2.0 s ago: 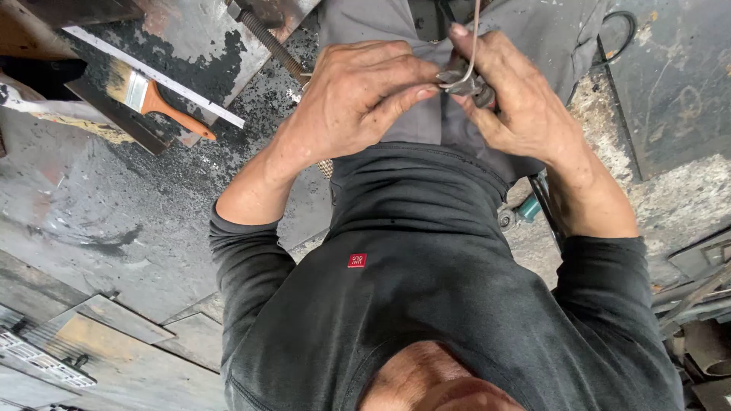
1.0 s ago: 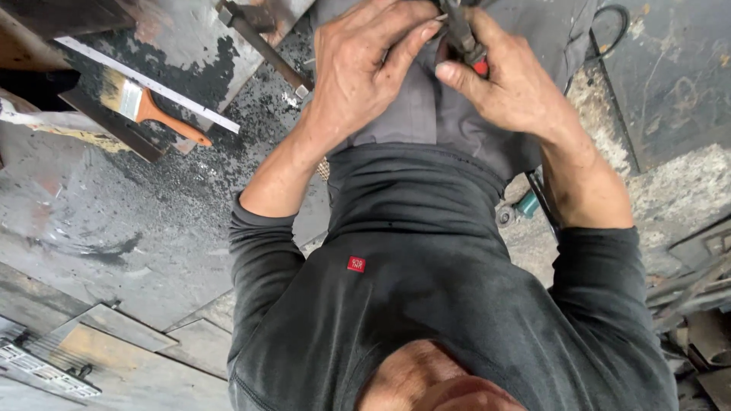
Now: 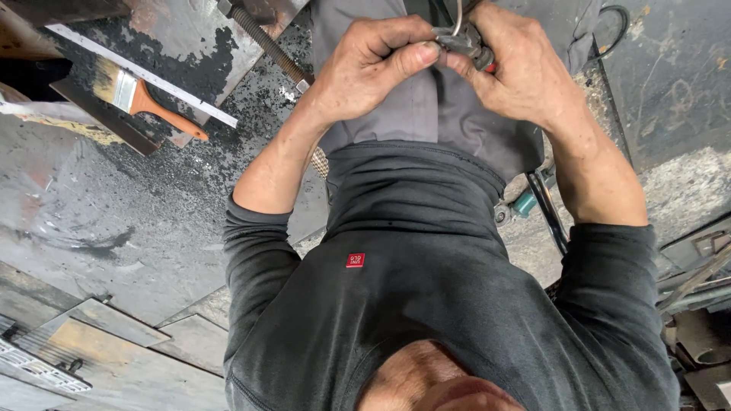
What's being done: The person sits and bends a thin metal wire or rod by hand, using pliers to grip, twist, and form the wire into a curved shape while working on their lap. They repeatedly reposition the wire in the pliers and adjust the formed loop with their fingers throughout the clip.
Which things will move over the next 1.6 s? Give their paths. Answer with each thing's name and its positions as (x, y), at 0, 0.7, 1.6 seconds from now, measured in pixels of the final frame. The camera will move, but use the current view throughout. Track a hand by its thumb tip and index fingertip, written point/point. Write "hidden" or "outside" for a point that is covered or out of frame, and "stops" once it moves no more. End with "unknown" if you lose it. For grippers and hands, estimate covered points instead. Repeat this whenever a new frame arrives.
pliers with red and black handles: (473, 45) (480, 11) (471, 17)
left hand: (427, 57)/(439, 57) outside/(445, 2) (441, 19)/(440, 22)
right hand: (451, 64)/(468, 39) (462, 15)/(464, 2) (454, 49)/(460, 1)

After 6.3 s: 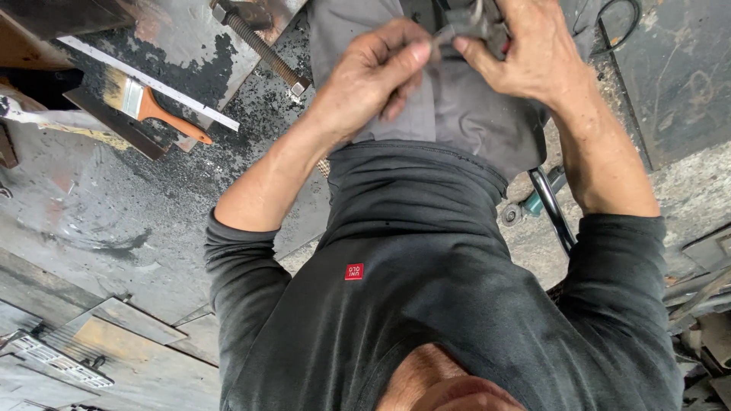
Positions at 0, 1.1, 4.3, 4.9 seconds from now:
pliers with red and black handles: (484, 30) (482, 21) (452, 16) (447, 19)
thin bent metal wire: (475, 16) (467, 17) (429, 11) (423, 15)
left hand: (425, 52)/(434, 61) (435, 39)/(445, 52) (415, 31)/(431, 39) (412, 27)/(431, 22)
right hand: (474, 42)/(483, 10) (463, 34)/(467, 19) (456, 21)/(442, 9) (434, 29)/(440, 11)

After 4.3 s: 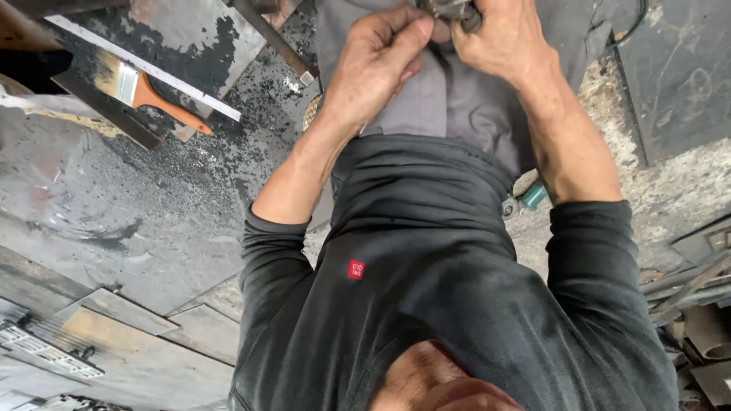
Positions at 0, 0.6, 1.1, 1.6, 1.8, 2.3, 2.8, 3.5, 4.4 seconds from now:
pliers with red and black handles: (463, 11) (459, 14) (465, 10) (471, 7) (459, 37) (493, 39) (489, 39) (483, 41) (453, 46)
thin bent metal wire: (441, 5) (435, 9) hidden hidden hidden (405, 7) (398, 15) (388, 25) (420, 33)
left hand: (427, 25)/(443, 34) (425, 21)/(444, 17) (439, 10)/(454, 4) outside/(417, 1) (385, 0)/outside (390, 32)/(384, 17) unknown
right hand: (467, 17)/(453, 3) (445, 24)/(451, 5) unknown

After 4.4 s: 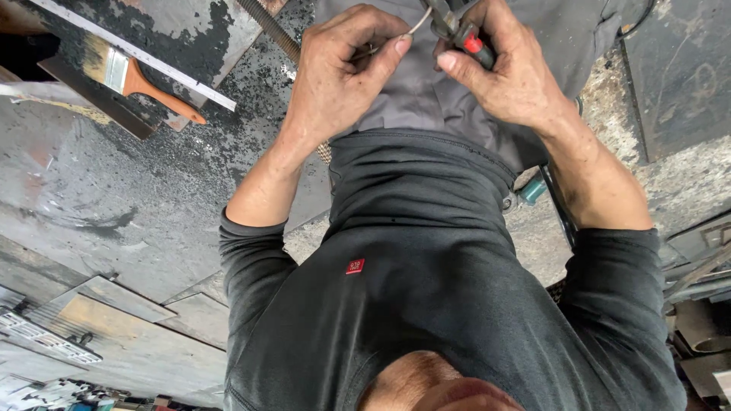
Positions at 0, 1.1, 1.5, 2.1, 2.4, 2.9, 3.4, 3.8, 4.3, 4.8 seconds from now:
pliers with red and black handles: (458, 32) (440, 85) (433, 106) (480, 51) (489, 41) (519, 13) outside outside outside hidden
thin bent metal wire: (425, 16) (448, 54) (443, 74) (464, 7) (442, 4) outside outside outside outside outside
left hand: (405, 44)/(404, 34) (401, 73)/(364, 90) (395, 93)/(371, 98) (423, 17)/(432, 3) outside/(396, 15) (398, 16)/outside outside outside (408, 1)/outside outside
right hand: (441, 61)/(470, 42) (427, 132)/(425, 108) (422, 160)/(414, 131) (465, 108)/(445, 46) (486, 87)/outside (498, 42)/outside outside outside outside outside

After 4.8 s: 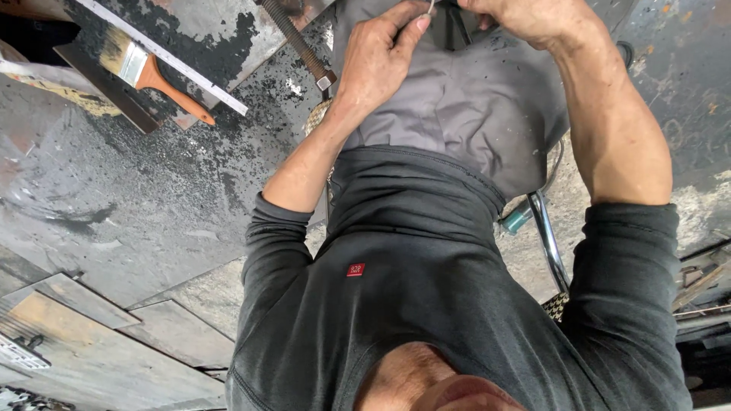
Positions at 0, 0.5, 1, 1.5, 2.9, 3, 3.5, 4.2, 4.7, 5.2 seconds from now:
left hand: (423, 20)/(424, 3) (421, 16)/(424, 2) (422, 22)/(421, 15) (412, 1)/(408, 9) outside unknown
right hand: (463, 1)/(462, 6) outside/(473, 17) (482, 16)/(486, 21) (466, 24)/(479, 22) (478, 29)/(478, 15) (476, 32)/(476, 18) (464, 13)/(463, 11) (476, 29)/(493, 16) (464, 8)/(477, 12) (475, 4)/(480, 9)

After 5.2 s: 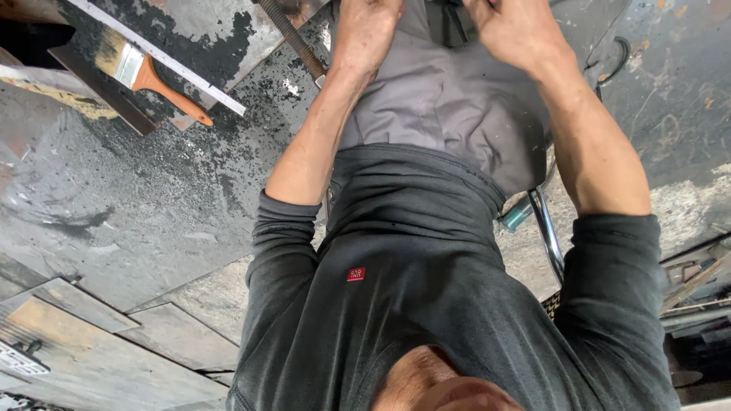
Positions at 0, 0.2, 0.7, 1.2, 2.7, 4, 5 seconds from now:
pliers with red and black handles: (483, 10) (484, 12) (457, 48) (444, 129) (520, 30) (458, 11) (449, 8)
thin bent metal wire: hidden hidden (426, 24) (457, 91) hidden (417, 2) outside
left hand: outside/(393, 16) outside/(393, 19) (407, 49)/(405, 42) (409, 102)/(403, 100) (390, 20)/(408, 19) (417, 16)/(425, 17) (410, 7)/(422, 4)
right hand: outside/(476, 3) (465, 32)/(478, 25) (439, 76)/(441, 60) (429, 165)/(430, 156) (522, 62)/(542, 37) (485, 33)/outside (473, 28)/outside

